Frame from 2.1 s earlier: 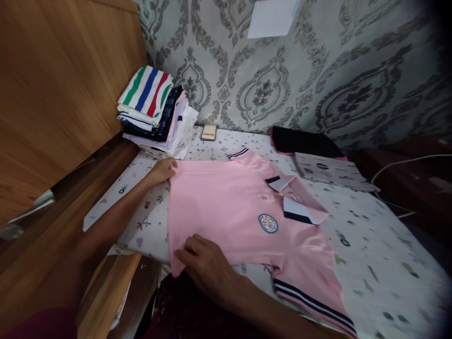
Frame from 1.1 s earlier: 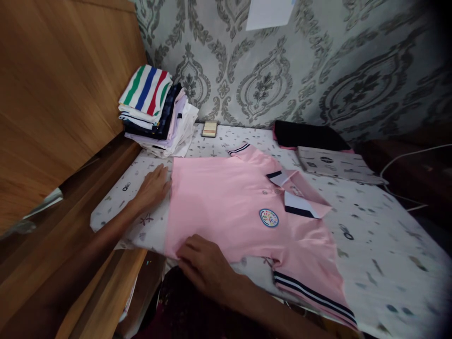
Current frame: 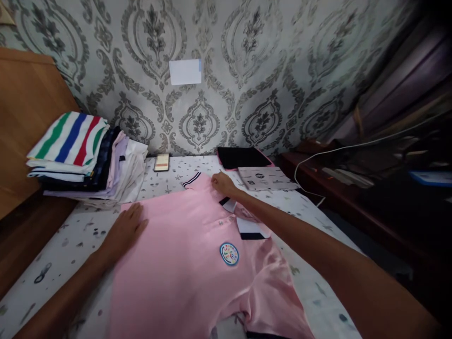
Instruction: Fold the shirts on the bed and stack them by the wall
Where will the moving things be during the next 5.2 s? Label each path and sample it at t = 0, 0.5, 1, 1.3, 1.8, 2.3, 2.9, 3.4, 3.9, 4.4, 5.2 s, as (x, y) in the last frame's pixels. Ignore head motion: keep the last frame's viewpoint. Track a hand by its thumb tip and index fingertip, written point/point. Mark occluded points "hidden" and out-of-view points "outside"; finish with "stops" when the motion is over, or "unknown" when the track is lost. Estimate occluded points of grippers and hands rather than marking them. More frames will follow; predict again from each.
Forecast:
pink polo shirt: (198, 250) (197, 248) (201, 250) (199, 255) (201, 256) (196, 254) (198, 265) (201, 264) (203, 260) (197, 254) (196, 259)
left hand: (146, 220)/(145, 208) (137, 205)/(138, 207) (131, 217)/(133, 216) (129, 223)/(134, 222) (132, 228)/(133, 227) (130, 225)/(128, 228) (221, 230)/(222, 223) (228, 223)/(227, 219) (225, 223)/(226, 225) (203, 221)/(198, 203) (144, 243)/(145, 221)
right hand: (214, 182)/(211, 183) (197, 172)/(200, 172) (225, 180)/(228, 176) (232, 204)/(236, 200) (237, 196)/(236, 200) (235, 191)/(233, 191) (240, 196)/(231, 186) (247, 195)/(238, 194) (245, 195)/(235, 192) (224, 205)/(223, 198) (207, 214)/(202, 211)

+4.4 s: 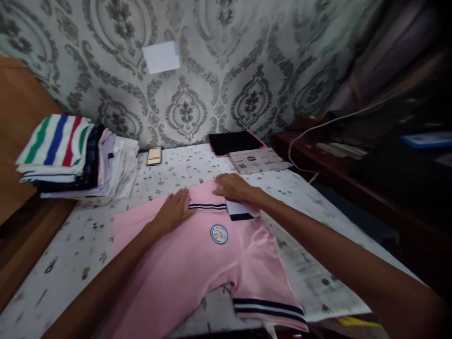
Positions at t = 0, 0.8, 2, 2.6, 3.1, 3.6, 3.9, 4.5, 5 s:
pink polo shirt: (191, 237) (188, 241) (185, 247) (184, 245) (177, 240) (193, 238) (194, 237) (186, 235) (185, 233)
left hand: (194, 207)/(189, 191) (139, 232)/(140, 212) unknown
right hand: (215, 191)/(215, 184) (197, 200)/(193, 198) (267, 285)/(268, 274) (302, 326)/(285, 314) (237, 221)/(234, 224) (262, 207)/(257, 209) (274, 225)/(274, 230) (276, 229)/(280, 233) (225, 218)/(214, 213)

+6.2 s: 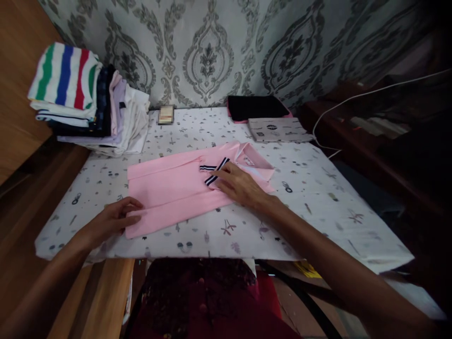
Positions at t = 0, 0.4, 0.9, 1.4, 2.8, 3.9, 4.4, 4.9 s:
pink polo shirt: (194, 186) (192, 186) (189, 183) (192, 183) (186, 181) (214, 180) stops
left hand: (141, 216)/(141, 209) (133, 215)/(134, 206) (155, 224)/(155, 197) (148, 221)/(150, 197) unknown
right hand: (218, 180)/(209, 174) (207, 189)/(199, 185) (191, 204)/(190, 204) (192, 202)/(192, 205) (143, 224)/(137, 219) (212, 203)/(205, 195) (216, 205)/(208, 193) (221, 203)/(216, 191)

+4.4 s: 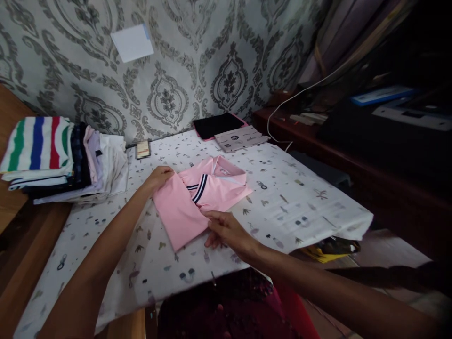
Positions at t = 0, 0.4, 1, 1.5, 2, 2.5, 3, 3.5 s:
left hand: (175, 174)/(172, 177) (171, 173)/(174, 176) (170, 178)/(171, 179) (167, 177)/(171, 175) (175, 199)/(181, 198) (195, 234)/(194, 234) (187, 228)/(195, 225) (193, 235)/(200, 232)
right hand: (205, 223)/(197, 213) (209, 219)/(202, 209) (183, 181)/(180, 184) (185, 181)/(184, 183) (199, 204)/(209, 214) (196, 217)/(198, 218) (205, 215)/(204, 218) (206, 217)/(205, 219)

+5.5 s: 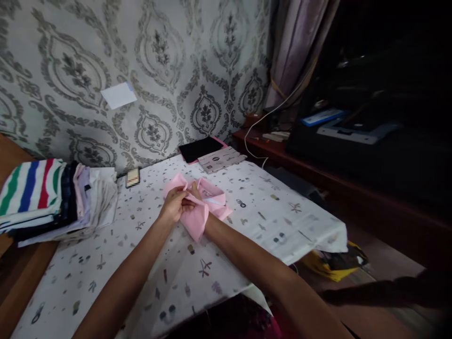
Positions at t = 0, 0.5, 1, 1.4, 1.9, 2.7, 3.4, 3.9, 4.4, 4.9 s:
pink polo shirt: (198, 207) (205, 207) (203, 209) (208, 210) (202, 207) (205, 207) (205, 205) (199, 204) (203, 205) (205, 208)
left hand: (192, 192)/(188, 189) (206, 183)/(202, 182) (205, 184)/(200, 181) (211, 189)/(214, 185) (224, 204)/(228, 208) (223, 196)/(229, 198) (226, 200)/(230, 206) (186, 181)/(188, 178) (181, 182)/(178, 186) (178, 188)/(177, 184)
right hand: (190, 177)/(182, 193) (207, 168)/(200, 184) unknown

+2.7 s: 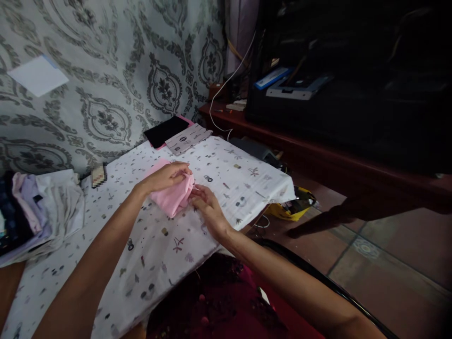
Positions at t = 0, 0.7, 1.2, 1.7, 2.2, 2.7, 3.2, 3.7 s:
pink polo shirt: (172, 190) (171, 188) (168, 188) (174, 188) (176, 190) (173, 190) (167, 185) (164, 178)
left hand: (185, 176)/(192, 177) (190, 179)/(195, 184) (150, 168)/(153, 166) (147, 171)/(145, 176) (145, 177)/(144, 174) (160, 198)/(163, 200) (151, 196)/(152, 194) (148, 183)/(145, 179)
right hand: (191, 199)/(194, 187) (173, 210)/(178, 219) (175, 177)/(172, 180) (166, 159)/(164, 162) (163, 161)/(163, 163) (160, 173)/(163, 167) (168, 162)/(169, 159) unknown

